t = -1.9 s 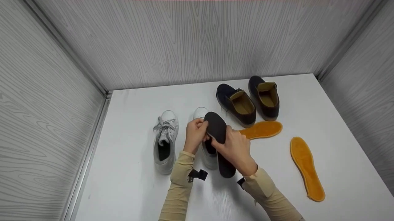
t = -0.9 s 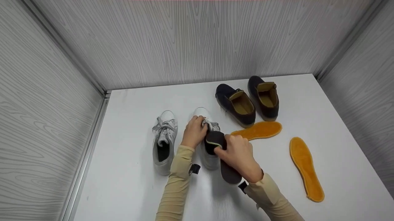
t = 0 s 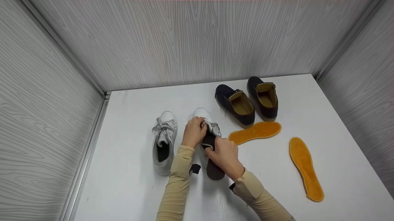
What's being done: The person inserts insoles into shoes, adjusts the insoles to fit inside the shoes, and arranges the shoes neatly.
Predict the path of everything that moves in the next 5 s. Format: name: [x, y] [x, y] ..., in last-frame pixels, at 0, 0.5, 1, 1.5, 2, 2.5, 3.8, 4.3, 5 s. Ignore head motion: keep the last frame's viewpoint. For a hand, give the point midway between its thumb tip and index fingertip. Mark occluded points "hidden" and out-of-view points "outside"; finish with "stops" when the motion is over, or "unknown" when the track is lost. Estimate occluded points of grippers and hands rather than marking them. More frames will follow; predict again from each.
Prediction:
black insole: [213, 155] [216, 158] [214, 151] [212, 147] [211, 143] [210, 142] [209, 139] stops

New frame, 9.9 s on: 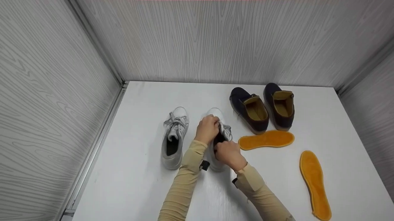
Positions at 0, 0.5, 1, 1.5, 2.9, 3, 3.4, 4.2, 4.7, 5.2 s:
black insole: [219, 141] [217, 146] [220, 147] [220, 148] [205, 144] [203, 145] stops
white sneaker: [219, 139] [219, 139] [218, 139] [218, 139] [205, 137] [203, 138] stops
left hand: [216, 120] [216, 120] [212, 125] [213, 125] [200, 122] [197, 123] [194, 124] [194, 125] [202, 120] [220, 115]
right hand: [217, 150] [218, 138] [223, 135] [223, 135] [212, 131] [209, 133] [206, 134] [206, 136] [211, 135] [227, 122]

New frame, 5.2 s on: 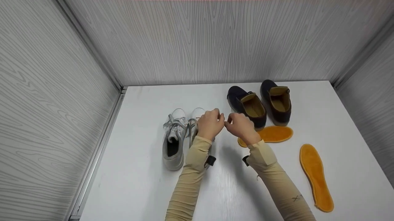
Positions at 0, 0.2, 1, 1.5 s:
left hand: [218, 114] [223, 114] [247, 115] [250, 115]
right hand: [225, 120] [233, 118] [264, 114] [272, 114]

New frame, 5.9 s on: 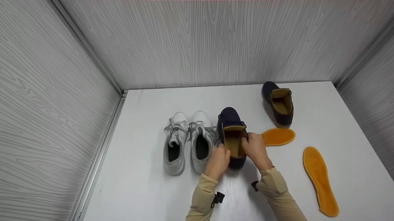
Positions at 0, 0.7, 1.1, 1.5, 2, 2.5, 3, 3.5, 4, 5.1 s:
navy loafer: [233, 138] [230, 149] [233, 149] stops
left hand: [224, 149] [221, 158] [224, 159] [226, 159] [223, 158] [223, 137] [225, 131] [223, 126] [222, 124] [228, 122]
right hand: [242, 137] [238, 147] [242, 148] [243, 147] [241, 148] [239, 138] [236, 133] [234, 127] [235, 128] [244, 124]

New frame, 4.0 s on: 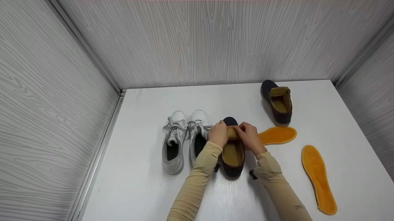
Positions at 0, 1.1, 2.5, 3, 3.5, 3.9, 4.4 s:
orange insole: [270, 136] [270, 136] [273, 134] [272, 136] [275, 139] [281, 140] [289, 134]
left hand: [221, 123] [227, 121] [264, 128] [263, 132] unknown
right hand: [234, 126] [243, 123] [273, 138] [270, 141] [277, 142] [284, 139] [292, 131]

